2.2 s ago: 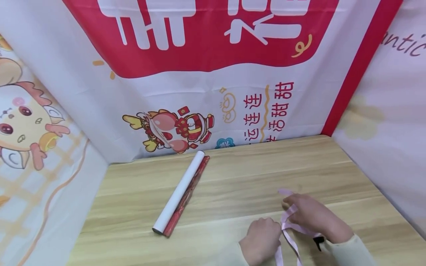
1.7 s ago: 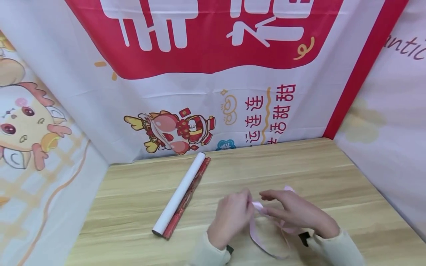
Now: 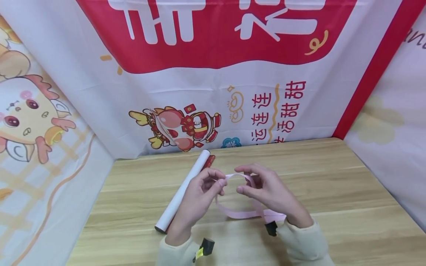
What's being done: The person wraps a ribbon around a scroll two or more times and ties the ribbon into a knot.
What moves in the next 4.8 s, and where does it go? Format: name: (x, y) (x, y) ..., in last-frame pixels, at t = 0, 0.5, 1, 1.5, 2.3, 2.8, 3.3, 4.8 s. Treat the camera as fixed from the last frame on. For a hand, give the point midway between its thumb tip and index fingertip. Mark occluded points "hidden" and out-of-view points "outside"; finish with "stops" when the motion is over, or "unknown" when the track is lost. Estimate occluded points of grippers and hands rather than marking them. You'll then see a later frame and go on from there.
pink satin ribbon: (234, 176) (232, 183) (239, 188) (253, 184) (273, 183) (276, 191) (281, 200) (279, 204)
left hand: (222, 179) (221, 179) (224, 189) (219, 188) (205, 193) (187, 199) (193, 207) (179, 201)
right hand: (233, 178) (237, 183) (246, 182) (264, 181) (301, 177) (319, 187) (328, 195) (326, 197)

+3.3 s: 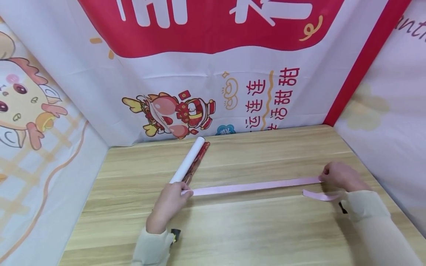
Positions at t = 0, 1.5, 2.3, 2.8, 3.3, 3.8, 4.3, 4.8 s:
rolled white and red scroll: (183, 174) (185, 176) (188, 176) (187, 176) (213, 177) (254, 187) (264, 196) (264, 198)
left hand: (188, 193) (174, 188) (180, 192) (177, 192) (204, 190) (244, 203) (264, 211) (256, 205)

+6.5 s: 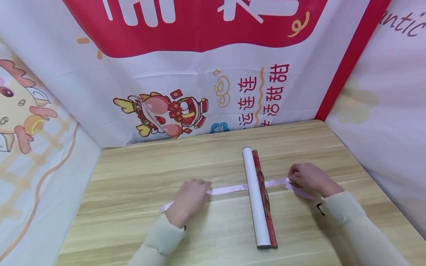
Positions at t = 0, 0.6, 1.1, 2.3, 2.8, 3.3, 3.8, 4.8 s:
pink satin ribbon: (256, 185) (253, 186) (253, 186) (243, 183) (241, 183) (241, 183) (239, 183) (219, 187)
rolled white and red scroll: (258, 195) (257, 195) (256, 195) (231, 194) stops
left hand: (206, 191) (258, 202) (260, 216) (224, 200) (190, 200) (186, 197) (183, 198) (185, 203)
right hand: (287, 177) (287, 179) (285, 174) (288, 196) (291, 198) (299, 191) (295, 181) (196, 152)

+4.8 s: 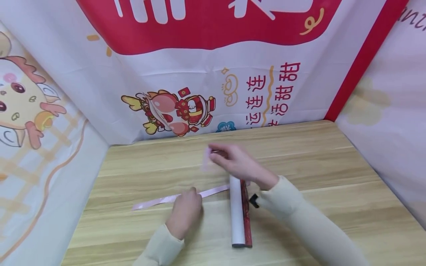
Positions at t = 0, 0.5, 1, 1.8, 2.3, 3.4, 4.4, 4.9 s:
pink satin ribbon: (226, 188) (224, 185) (228, 181) (234, 176) (215, 181) (234, 175) stops
right hand: (204, 152) (213, 156) (233, 173) (208, 190) (219, 177) (239, 153) (234, 174) (234, 174)

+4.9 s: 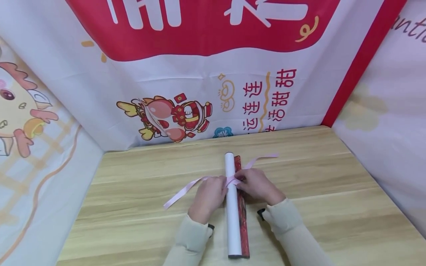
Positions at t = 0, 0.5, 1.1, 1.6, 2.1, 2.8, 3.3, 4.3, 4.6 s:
left hand: (223, 184) (220, 182) (226, 183) (231, 187) (227, 185) (222, 173) (224, 172) stops

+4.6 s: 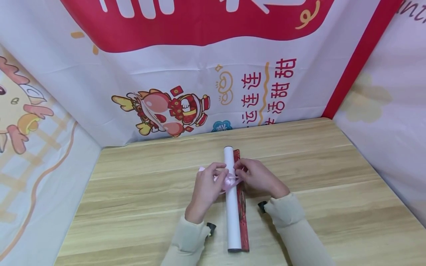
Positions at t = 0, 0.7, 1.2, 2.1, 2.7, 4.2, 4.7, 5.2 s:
left hand: (224, 167) (226, 170) (217, 180) (223, 179) (227, 173) (199, 176) (227, 189) (217, 190)
right hand: (231, 170) (230, 169) (230, 177) (232, 181) (226, 161) (261, 164) (236, 178) (240, 179)

